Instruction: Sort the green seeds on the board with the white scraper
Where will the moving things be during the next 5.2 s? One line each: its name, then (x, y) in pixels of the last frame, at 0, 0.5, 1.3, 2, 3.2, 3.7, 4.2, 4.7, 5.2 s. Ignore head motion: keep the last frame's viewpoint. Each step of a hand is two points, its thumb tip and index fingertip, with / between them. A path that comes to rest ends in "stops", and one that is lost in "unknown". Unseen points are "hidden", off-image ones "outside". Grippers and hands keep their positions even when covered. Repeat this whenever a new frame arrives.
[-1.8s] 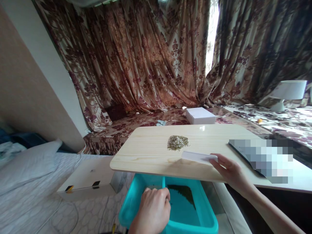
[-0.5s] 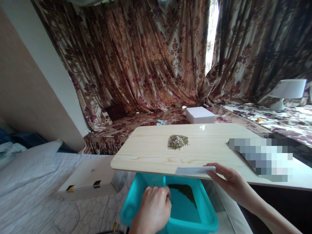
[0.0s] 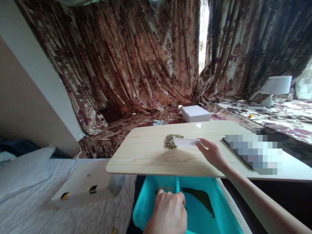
white plastic scraper: (187, 142) (187, 145) (187, 145) (187, 146) (189, 150) (191, 153) (191, 150) (192, 155) (192, 161)
teal two-compartment bin: (183, 209) (181, 209) (179, 209) (178, 209) (175, 206) (171, 204) (170, 206) (169, 208) (166, 208)
left hand: (178, 202)/(184, 207) (176, 202)/(182, 207) (176, 201)/(180, 205) (175, 200)/(179, 206) (170, 199)/(176, 203) (167, 199)/(173, 203) (166, 198)/(171, 202) (166, 198)/(171, 203) (163, 198)/(168, 202)
right hand: (197, 142)/(194, 141) (197, 145)/(194, 143) (198, 145)/(195, 143) (198, 146)/(195, 145) (200, 149)/(197, 148) (201, 152)/(199, 152) (202, 151)/(199, 150) (203, 156)/(201, 155) (202, 161)/(200, 160)

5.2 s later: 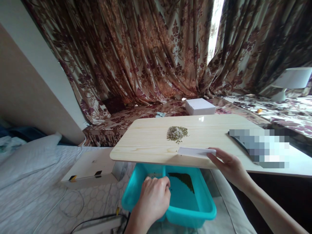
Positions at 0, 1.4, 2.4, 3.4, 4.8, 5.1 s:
white plastic scraper: (196, 153) (188, 157) (192, 138) (190, 144) (193, 144) (193, 144)
teal two-compartment bin: (169, 194) (166, 194) (184, 198) (177, 197) (172, 197) (172, 196)
left hand: (166, 185)/(170, 189) (163, 185)/(167, 189) (180, 191)/(184, 196) (175, 189)/(178, 193) (169, 187)/(174, 191) (169, 187)/(174, 190)
right hand: (207, 153)/(205, 152) (198, 157)/(196, 157) (202, 139)/(199, 137) (202, 144)/(199, 142) (203, 144)/(202, 147) (203, 145)/(201, 145)

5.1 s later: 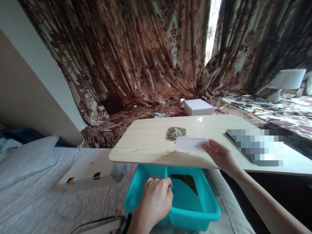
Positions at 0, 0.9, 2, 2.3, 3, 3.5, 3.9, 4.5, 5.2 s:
white plastic scraper: (192, 144) (189, 143) (190, 147) (188, 144) (186, 148) (205, 141) (192, 145) (190, 143) (189, 150)
teal two-compartment bin: (171, 196) (169, 195) (166, 194) (164, 194) (162, 193) (185, 198) (200, 203) (199, 202) (196, 202)
left hand: (168, 187)/(173, 190) (167, 186)/(172, 189) (163, 186)/(167, 189) (162, 185)/(166, 188) (159, 184)/(164, 187) (181, 190)/(184, 195) (199, 196)/(198, 198) (198, 194)/(197, 197) (192, 195)/(193, 198)
right hand: (202, 145)/(200, 146) (199, 143)/(195, 142) (199, 148)/(198, 149) (196, 144)/(194, 144) (195, 149)/(194, 151) (216, 145)/(213, 142) (202, 148)/(200, 148) (200, 143)/(197, 142) (200, 151)/(198, 151)

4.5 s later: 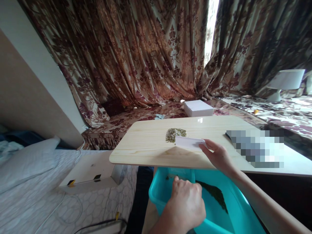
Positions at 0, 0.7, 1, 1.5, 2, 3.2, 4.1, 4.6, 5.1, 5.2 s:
white plastic scraper: (190, 144) (189, 151) (197, 136) (197, 138) (197, 138) (191, 136) (192, 137) (194, 140) stops
teal two-compartment bin: (199, 203) (196, 203) (183, 199) (178, 199) (178, 198) (171, 192) stops
left hand: (198, 195)/(197, 198) (191, 196)/(193, 200) (177, 196)/(182, 201) (189, 211)/(184, 211) (194, 223)/(182, 211) (181, 213)/(172, 203) (180, 213)/(170, 202) stops
right hand: (200, 144)/(197, 143) (199, 152)/(197, 152) (206, 136)/(204, 135) (205, 138)/(204, 138) (205, 139)/(204, 137) (199, 135)/(198, 134) (200, 137)/(199, 136) (203, 139)/(202, 139) stops

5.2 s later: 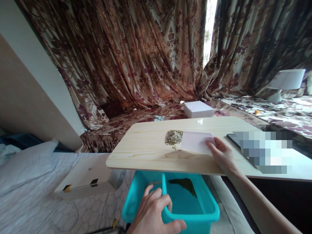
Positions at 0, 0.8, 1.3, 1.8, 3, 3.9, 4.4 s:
white plastic scraper: (197, 142) (194, 143) (193, 144) (192, 143) (200, 165) (194, 141) (193, 148)
teal two-compartment bin: (170, 200) (169, 203) (170, 203) (169, 203) (170, 206) (196, 207) (197, 208)
left hand: (180, 225)/(168, 214) (179, 225)/(168, 215) (180, 224)/(168, 215) (180, 225)/(168, 215) (181, 227)/(169, 216) (216, 232)/(199, 213) (216, 230)/(200, 211)
right hand: (205, 142)/(205, 140) (202, 142)/(203, 142) (202, 142)/(202, 142) (201, 142)/(201, 141) (212, 163)/(208, 160) (203, 139)/(199, 139) (204, 149)/(200, 148)

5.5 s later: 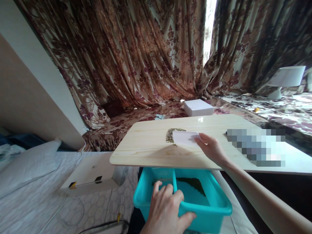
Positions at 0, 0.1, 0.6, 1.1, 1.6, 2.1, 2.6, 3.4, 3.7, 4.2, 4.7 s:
white plastic scraper: (186, 138) (186, 139) (185, 142) (189, 143) (190, 143) (189, 144) (189, 145) (187, 152) (193, 147) (186, 153) (187, 163)
teal two-compartment bin: (180, 198) (179, 197) (177, 197) (172, 197) (171, 196) (169, 196) (167, 195) (167, 196) (167, 196) (167, 196) (164, 196)
left hand: (192, 214)/(184, 205) (190, 213)/(182, 205) (186, 210)/(178, 204) (180, 207)/(174, 204) (179, 207)/(173, 204) (177, 207)/(172, 204) (176, 205)/(171, 202) (176, 205)/(170, 202) (175, 205)/(170, 202) (175, 205)/(169, 202) (173, 204)/(166, 202)
right hand: (194, 139)/(191, 138) (194, 139)/(191, 139) (195, 141)/(192, 141) (200, 142)/(198, 143) (199, 142)/(197, 144) (197, 142)/(194, 144) (199, 144)/(198, 148) (198, 152)/(198, 156) (204, 150)/(201, 149) (197, 151)/(195, 150) (199, 162)/(196, 161)

